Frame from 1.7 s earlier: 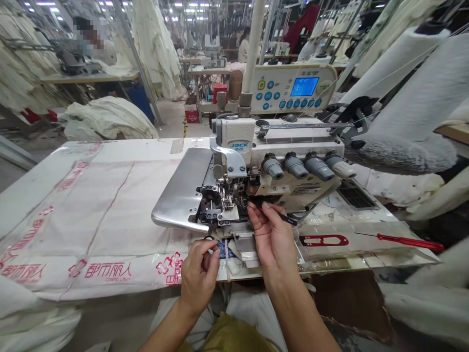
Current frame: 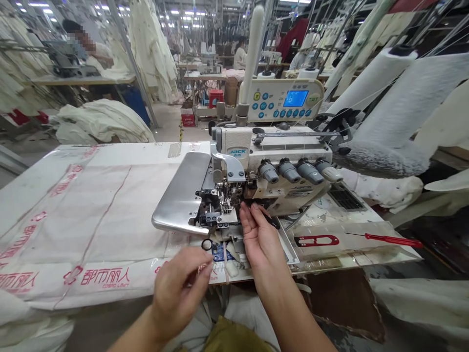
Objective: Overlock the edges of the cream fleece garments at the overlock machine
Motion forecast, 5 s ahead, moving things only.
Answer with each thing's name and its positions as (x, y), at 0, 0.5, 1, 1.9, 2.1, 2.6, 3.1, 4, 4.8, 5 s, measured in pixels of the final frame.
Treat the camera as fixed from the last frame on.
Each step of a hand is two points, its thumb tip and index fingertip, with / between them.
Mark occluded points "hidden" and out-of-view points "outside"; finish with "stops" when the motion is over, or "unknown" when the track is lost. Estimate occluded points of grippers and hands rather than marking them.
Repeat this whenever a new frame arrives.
black tweezers: (265, 215) (247, 212) (253, 209) (293, 227) (276, 248) (277, 230) (269, 221) (257, 214) (254, 213) (255, 218)
left hand: (206, 264)/(211, 258) (213, 182)/(213, 188) (215, 183)/(214, 190) (206, 185)/(208, 186) (201, 192)/(203, 194) (202, 192)/(203, 194) (200, 192)/(202, 194) (215, 186)/(216, 189) unknown
right hand: (252, 204)/(258, 208) (244, 200)/(254, 206) (256, 206)/(254, 204) (287, 223)/(293, 224) (258, 232)/(262, 234) (261, 216)/(262, 216) (255, 209)/(254, 209) (244, 199)/(253, 203) stops

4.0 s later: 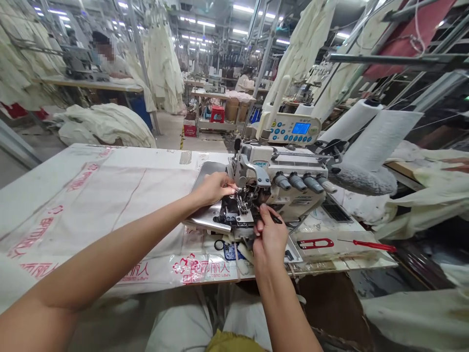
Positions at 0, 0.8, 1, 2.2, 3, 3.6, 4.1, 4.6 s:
black tweezers: (272, 215) (270, 214) (271, 219) (381, 234) (335, 194) (304, 209) hidden hidden
hinged steel cloth plate: (207, 200) (207, 200) (207, 200) (207, 200) (207, 200) (207, 200) (219, 191) (218, 187)
right hand: (264, 202)/(266, 207) (261, 200)/(263, 206) (263, 202)/(265, 208) (379, 227)/(379, 223) (329, 194)/(329, 197) (311, 206)/(321, 211) (290, 264)/(281, 260) outside/(175, 348)

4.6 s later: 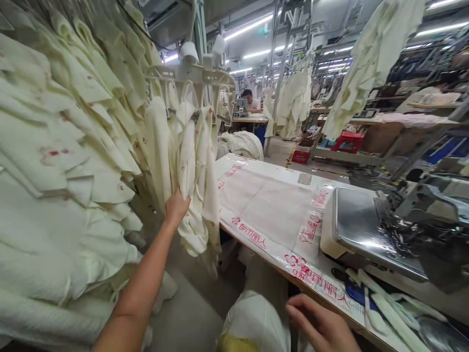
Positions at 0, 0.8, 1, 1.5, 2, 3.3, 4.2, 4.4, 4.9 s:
cream fleece garment: (188, 181) (252, 216) (248, 210) (256, 213) (261, 214) (261, 218) (263, 219) (264, 218) (260, 212)
left hand: (189, 195)/(183, 187) (342, 175)/(350, 169) (309, 166)/(316, 160) (410, 258)/(398, 256) (394, 244)/(392, 249) (392, 237)/(388, 239) (423, 288)/(453, 293) (420, 287)/(453, 301) (376, 222)/(370, 220)
right hand: (289, 309)/(288, 310) (361, 305)/(346, 272) (383, 298)/(369, 292) (439, 269)/(428, 274) (444, 264)/(433, 270) (417, 283)/(397, 297) (442, 306)/(405, 294) (454, 314)/(435, 288) (455, 294)/(439, 278)

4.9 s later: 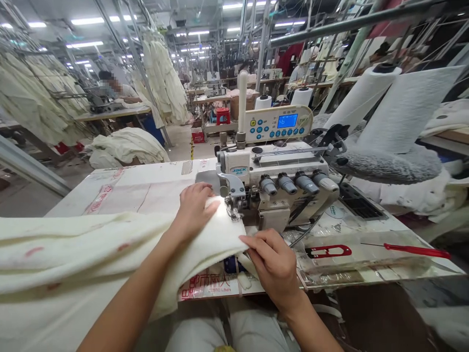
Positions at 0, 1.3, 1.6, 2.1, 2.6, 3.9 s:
cream fleece garment: (117, 259) (119, 253) (92, 273) (87, 249) stops
left hand: (216, 200)/(214, 199) (178, 272)/(186, 251) (171, 239)/(177, 239) (171, 169)/(171, 161) unknown
right hand: (252, 243)/(242, 240) (200, 288)/(198, 262) (215, 302)/(207, 299) (246, 260)/(239, 244) (241, 227)/(236, 220) (327, 179)/(324, 195)

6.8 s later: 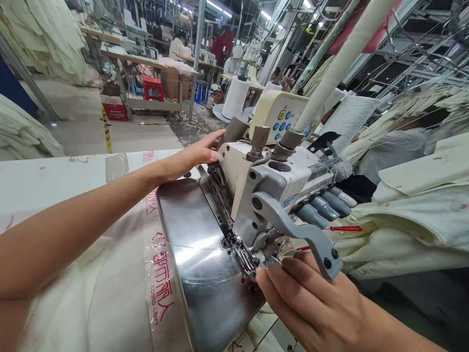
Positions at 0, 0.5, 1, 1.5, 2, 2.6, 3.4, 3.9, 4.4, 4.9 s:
left hand: (219, 158)/(240, 133) (217, 159)/(237, 129) (215, 162)/(235, 132) (218, 163)/(233, 130) (212, 165)/(227, 130) (212, 164)/(221, 147) (212, 166)/(224, 148) (213, 165)/(213, 149) (210, 165)/(191, 148) (250, 289)/(205, 269)
right hand: (274, 293)/(262, 284) (273, 297)/(256, 285) (263, 298)/(249, 279) (294, 282)/(279, 271) (277, 288)/(261, 277) (273, 305)/(260, 287) (269, 297)/(263, 300) unknown

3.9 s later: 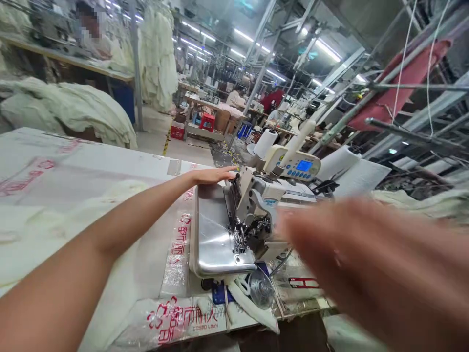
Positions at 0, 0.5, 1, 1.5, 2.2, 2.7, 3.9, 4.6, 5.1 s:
left hand: (237, 176)/(240, 168) (235, 176)/(226, 164) (237, 239)/(217, 220) (245, 241)/(234, 232) (245, 242)/(231, 234) (241, 244)/(229, 233) (239, 245)/(228, 226) (209, 242)/(194, 232) (216, 232)/(195, 219)
right hand: (295, 227)/(271, 221) (205, 148)/(232, 156) (216, 171)/(234, 170) (228, 170)/(233, 177) (232, 170)/(238, 171) (230, 170)/(237, 173) (242, 171)/(253, 167) (237, 168)/(237, 173) (233, 169)/(238, 176)

